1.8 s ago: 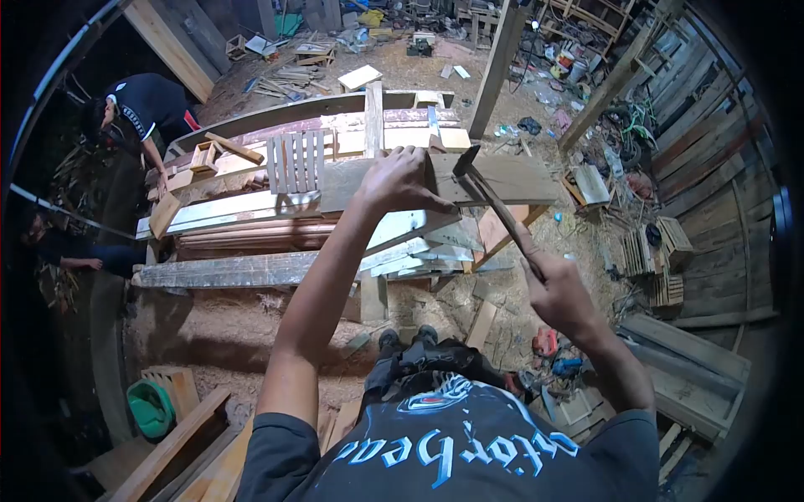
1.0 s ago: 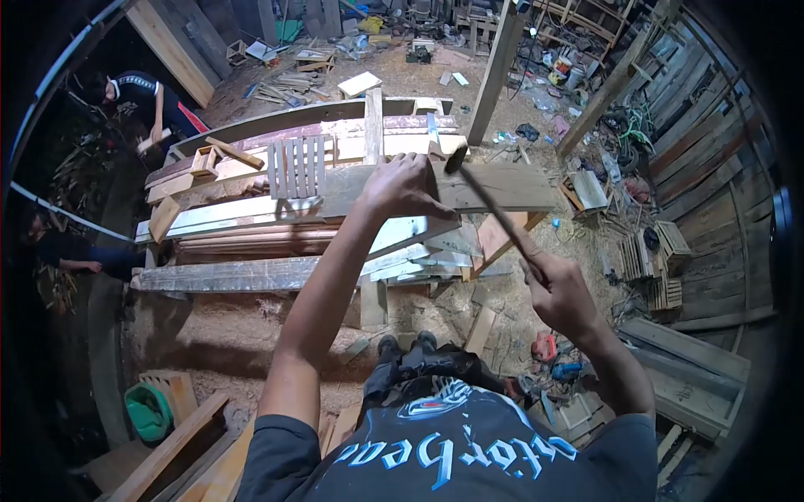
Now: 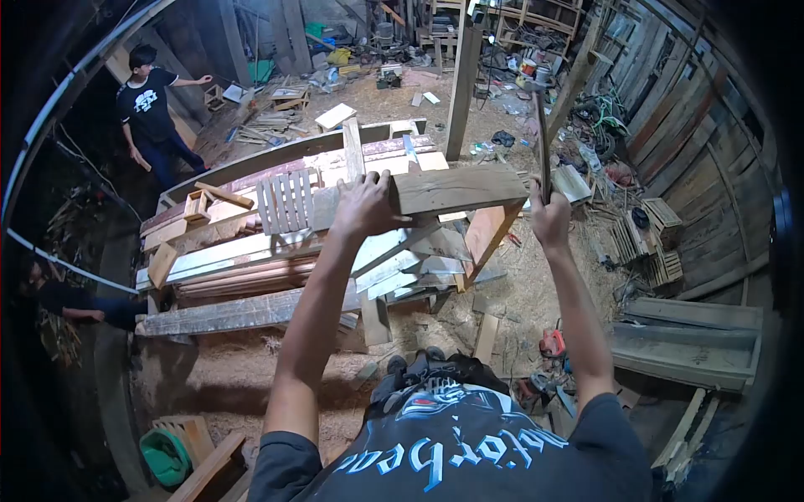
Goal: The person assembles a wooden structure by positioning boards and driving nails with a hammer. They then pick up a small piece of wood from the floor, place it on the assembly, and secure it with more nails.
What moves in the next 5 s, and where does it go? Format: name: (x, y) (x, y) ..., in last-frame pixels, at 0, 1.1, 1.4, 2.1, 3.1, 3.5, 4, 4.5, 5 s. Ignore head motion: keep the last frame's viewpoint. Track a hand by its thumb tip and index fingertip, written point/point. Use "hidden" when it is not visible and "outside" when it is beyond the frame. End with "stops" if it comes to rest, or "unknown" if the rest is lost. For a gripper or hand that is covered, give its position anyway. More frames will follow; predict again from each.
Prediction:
wooden-handled hammer: (544, 148) (510, 123) (512, 124) (536, 148) (538, 159) (513, 174) (490, 154) (459, 127) (450, 131)
wooden structure with herringbone slats: (425, 241) (418, 221) (419, 224) (416, 248) (414, 253) (420, 222) (418, 190) (407, 177) (398, 179)
left hand: (412, 228)/(382, 169) (349, 158)/(343, 144) (351, 165)/(337, 142) (321, 191)/(311, 168) (321, 189)/(314, 171) (318, 152)/(327, 149) (384, 192)/(367, 166) (370, 167)/(362, 172) (363, 172)/(361, 170)
right hand: (533, 183)/(534, 179) (497, 142)/(493, 138) (497, 144)/(494, 139) (514, 172)/(511, 161) (515, 175)/(517, 164) (500, 184)/(496, 177) (485, 176)/(490, 157) (458, 142)/(465, 148) (451, 148)/(459, 145)

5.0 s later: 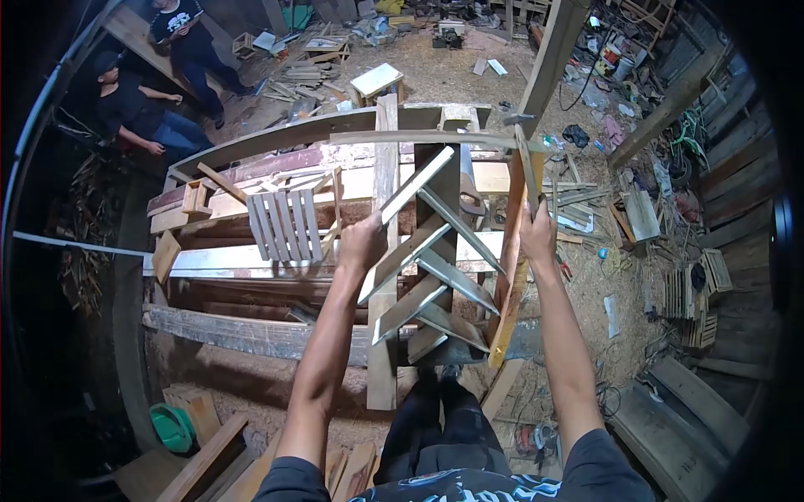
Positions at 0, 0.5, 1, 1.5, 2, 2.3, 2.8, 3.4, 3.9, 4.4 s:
wooden-handled hammer: (529, 172) (560, 193) (592, 275) (577, 344) (558, 396) (491, 447) (508, 388) (522, 381) (575, 394) (589, 433)
wooden structure with herringbone slats: (433, 246) (438, 268) (447, 328) (434, 370) (426, 388) (426, 388) (432, 374) (435, 368) (424, 384) (405, 475)
left hand: (379, 226)/(378, 223) (377, 264)/(372, 245) (368, 327)/(369, 308) (385, 357)/(359, 319) (378, 384)/(360, 345) (372, 380)/(363, 345) (379, 362)/(364, 323) (367, 376)/(353, 340) (368, 385)/(357, 351) outside/(328, 436)
right hand: (526, 205)/(537, 197) (548, 241)/(559, 226) (561, 310)/(582, 289) (548, 367)/(570, 353) (537, 416)/(540, 409) (508, 453)/(525, 445) (522, 388)/(533, 383) (532, 391)/(545, 391) (559, 411)/(545, 409) (560, 440)/(563, 432)

